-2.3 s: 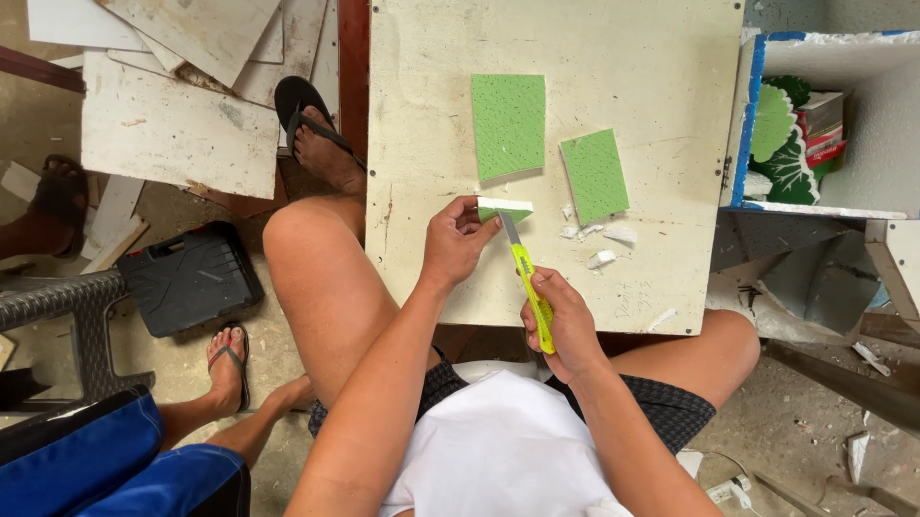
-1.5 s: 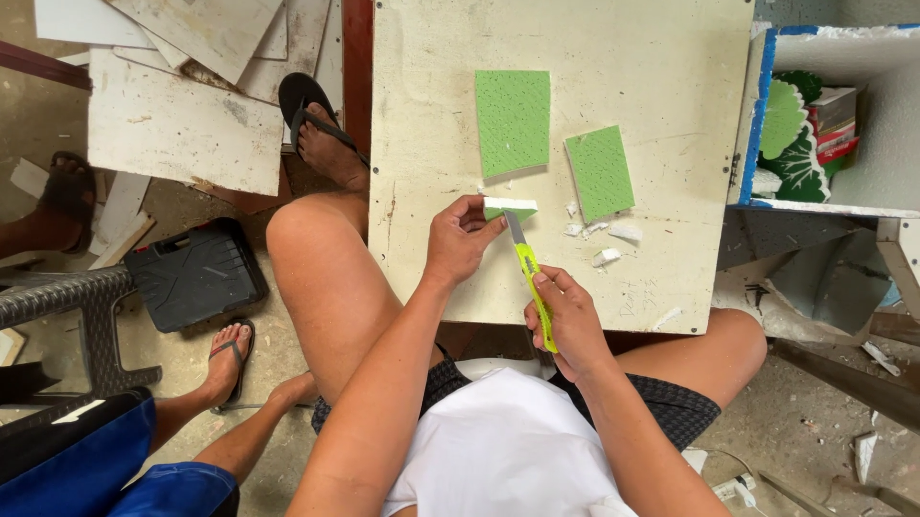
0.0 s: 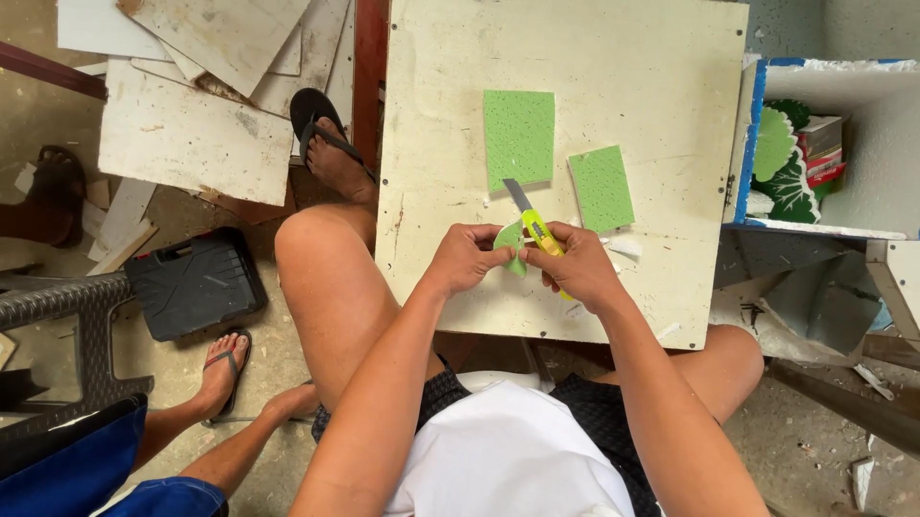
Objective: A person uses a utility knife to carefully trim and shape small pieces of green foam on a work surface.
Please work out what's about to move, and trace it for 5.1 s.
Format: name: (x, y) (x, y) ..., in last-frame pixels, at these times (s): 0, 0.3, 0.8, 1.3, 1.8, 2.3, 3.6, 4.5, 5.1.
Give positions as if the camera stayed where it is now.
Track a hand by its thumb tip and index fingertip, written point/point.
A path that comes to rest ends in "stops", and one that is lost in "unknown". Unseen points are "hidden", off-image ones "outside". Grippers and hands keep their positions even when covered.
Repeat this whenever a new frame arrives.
yellow utility knife: (539, 234) (555, 226) (574, 295) (546, 277) (536, 276) (567, 277) (556, 292) (542, 285) (542, 278)
right hand: (521, 256)/(527, 240) (538, 240)/(538, 227) (576, 311)/(575, 283) (546, 302)/(552, 271) (543, 304)/(542, 271) (571, 294)/(571, 266) (556, 298)/(538, 279) (547, 285)/(529, 271) (544, 277)/(528, 265)

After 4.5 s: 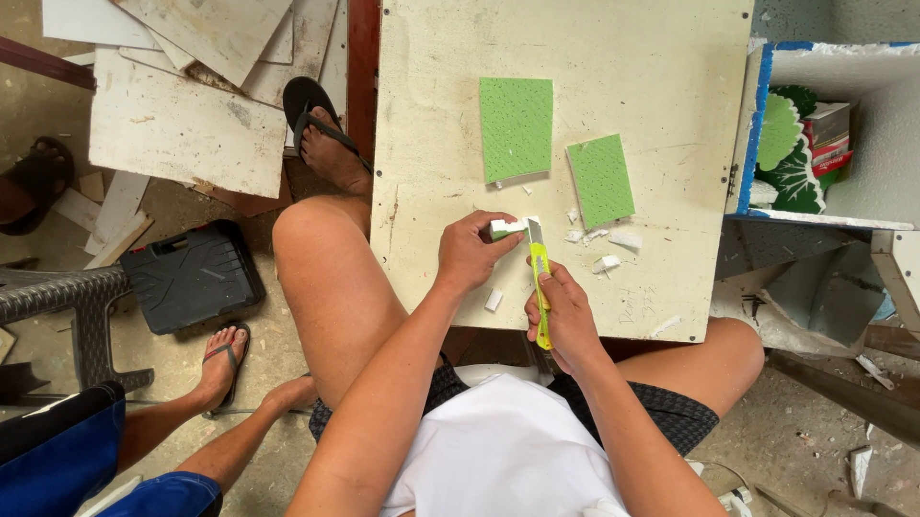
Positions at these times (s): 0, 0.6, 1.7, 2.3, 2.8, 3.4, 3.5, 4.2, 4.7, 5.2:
yellow utility knife: (540, 277) (541, 271) (570, 265) (549, 264) (548, 264) (546, 262) (568, 268) (532, 260) (520, 263) (518, 258)
left hand: (519, 238)/(511, 223) (519, 240)/(513, 224) (519, 237)/(512, 223) (521, 238)/(513, 222) (521, 240)/(514, 224) (518, 241)/(511, 227) (520, 240)/(509, 221) (510, 227)/(502, 210) stops
right hand: (546, 278)/(527, 263) (543, 269)/(527, 257) (572, 288)/(573, 258) (553, 279)/(552, 248) (553, 279)/(552, 252) (551, 271)/(548, 245) (575, 271)/(571, 246) (532, 281)/(536, 247) (523, 284)/(526, 249) (526, 280)/(526, 248)

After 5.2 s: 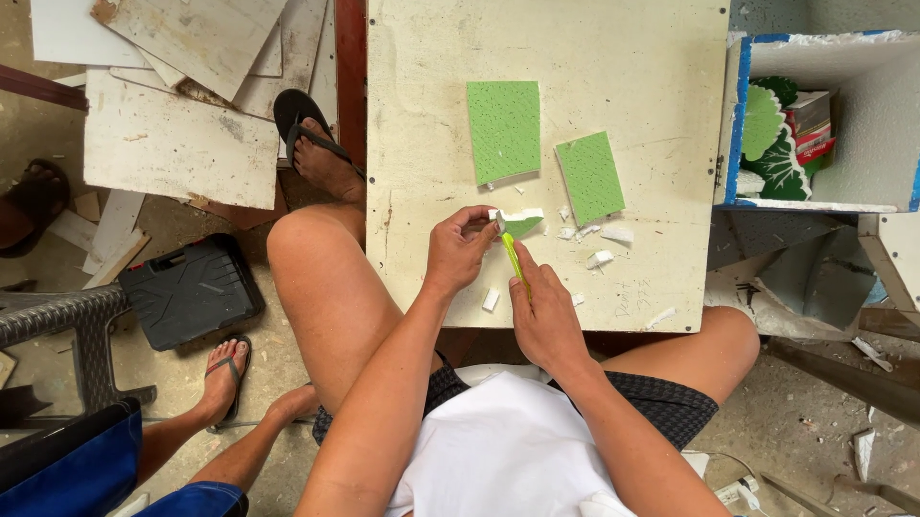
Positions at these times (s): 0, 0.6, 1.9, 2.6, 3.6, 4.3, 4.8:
yellow utility knife: (512, 257) (512, 251) (576, 264) (591, 251) (550, 262) (541, 259) (539, 256)
small curved green and white foam piece: (517, 223) (518, 221) (508, 240) (533, 245) (509, 232) stops
left hand: (502, 224)/(495, 213) (502, 225)/(496, 214) (500, 221)/(498, 206) (535, 270)/(524, 247) (511, 236)/(509, 221) stops
right hand: (520, 278)/(519, 247) (519, 269)/(518, 240) (560, 269)/(563, 266) (547, 270)/(568, 277) (554, 291)/(562, 249) (546, 293)/(547, 256) (546, 288)/(547, 254)

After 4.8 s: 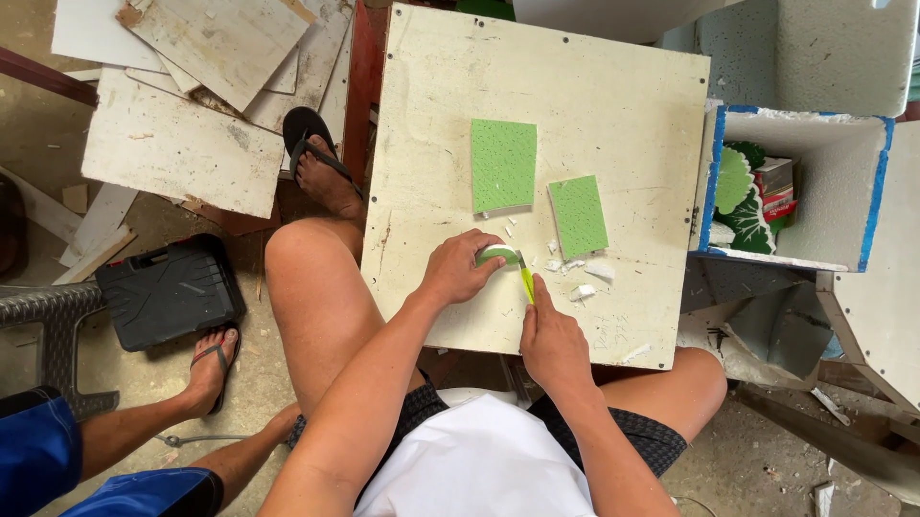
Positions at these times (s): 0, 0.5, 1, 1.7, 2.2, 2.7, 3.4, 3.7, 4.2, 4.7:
yellow utility knife: (528, 283) (525, 278) (523, 272) (518, 258) (548, 274) (527, 278) (515, 273) (513, 269) (512, 265) (543, 267)
small curved green and white foam piece: (499, 254) (495, 252) (496, 247) (494, 239) (482, 237) (491, 248) stops
left hand: (500, 258)/(503, 248) (498, 254)/(500, 244) (499, 251)/(499, 242) (494, 246)/(491, 237) (487, 233)/(487, 217) (495, 242)/(487, 234) (496, 243)/(489, 237) (496, 242)/(491, 235) (496, 243)/(489, 236) (495, 241)/(490, 224)
right hand: (532, 313)/(535, 281) (529, 304)/(535, 275) (528, 296)/(535, 270) (520, 282)/(528, 256) (554, 299)/(551, 280) (522, 294)/(531, 277) (512, 283)/(520, 265) (510, 282)/(519, 265) (509, 283)/(517, 267) (543, 286)/(551, 266)

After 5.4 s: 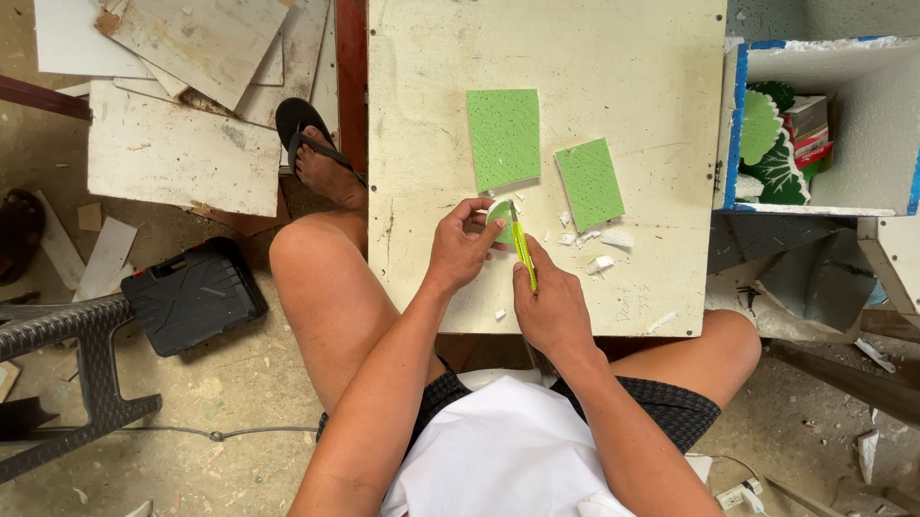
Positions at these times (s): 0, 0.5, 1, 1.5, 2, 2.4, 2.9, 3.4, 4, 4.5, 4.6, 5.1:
yellow utility knife: (525, 250) (523, 248) (558, 242) (558, 230) (587, 280) (580, 305) (556, 296) (546, 290) (548, 288) (548, 280) stops
small curved green and white foam piece: (502, 220) (501, 220) (503, 226) (513, 249) (491, 239) (502, 234) (503, 235) stops
left hand: (504, 221)/(496, 207) (504, 222)/(497, 207) (507, 222)/(505, 205) (517, 241)/(524, 227) (494, 251)/(495, 222) (506, 241)/(505, 224) (507, 243)/(507, 227) stops
right hand: (523, 267)/(528, 244) (522, 264)/(528, 242) (556, 248)/(553, 236) (528, 244)/(545, 234) (581, 295)/(578, 292) (581, 317)/(572, 308) (563, 293)/(539, 279) (552, 286)/(528, 275) (553, 284)/(531, 275) (548, 277)/(535, 270) stops

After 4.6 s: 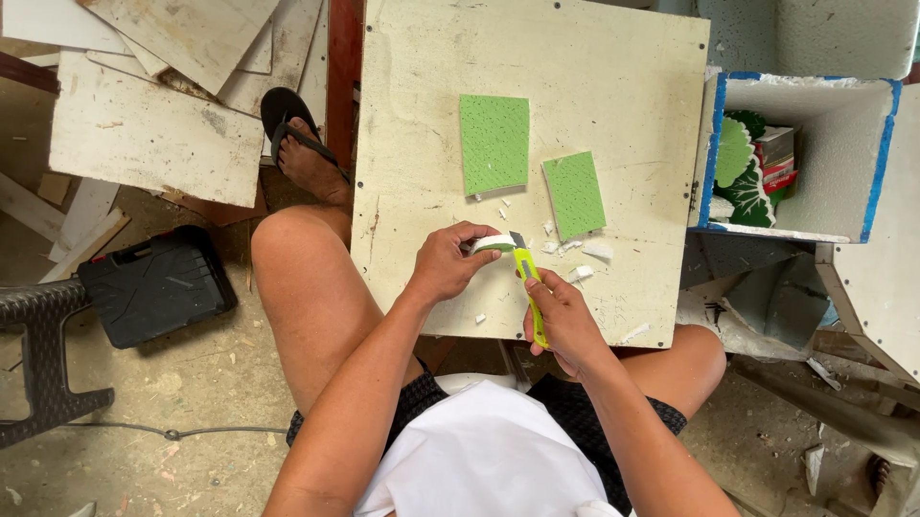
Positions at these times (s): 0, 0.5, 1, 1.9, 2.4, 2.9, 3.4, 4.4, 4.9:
yellow utility knife: (530, 284) (531, 283) (531, 282) (531, 281) (531, 275) (561, 298) (521, 285) (517, 273) (515, 269)
small curved green and white foam piece: (493, 244) (494, 243) (495, 243) (492, 241) (493, 242) (487, 236) (474, 225) (477, 235) (478, 236)
left hand: (498, 254)/(497, 237) (497, 253)/(495, 236) (497, 253)/(495, 235) (495, 252)/(493, 234) (497, 253)/(495, 236) (489, 243)/(487, 230) (477, 233)/(470, 217) (483, 243)/(479, 226) (482, 243)/(479, 227)
right hand: (530, 282)/(519, 274) (533, 281)/(524, 275) (533, 282)/(526, 278) (534, 304)/(534, 271) (541, 295)/(537, 267) (569, 309)/(560, 292) (523, 290)/(517, 277) (523, 294)/(525, 270) (519, 291)/(522, 269)

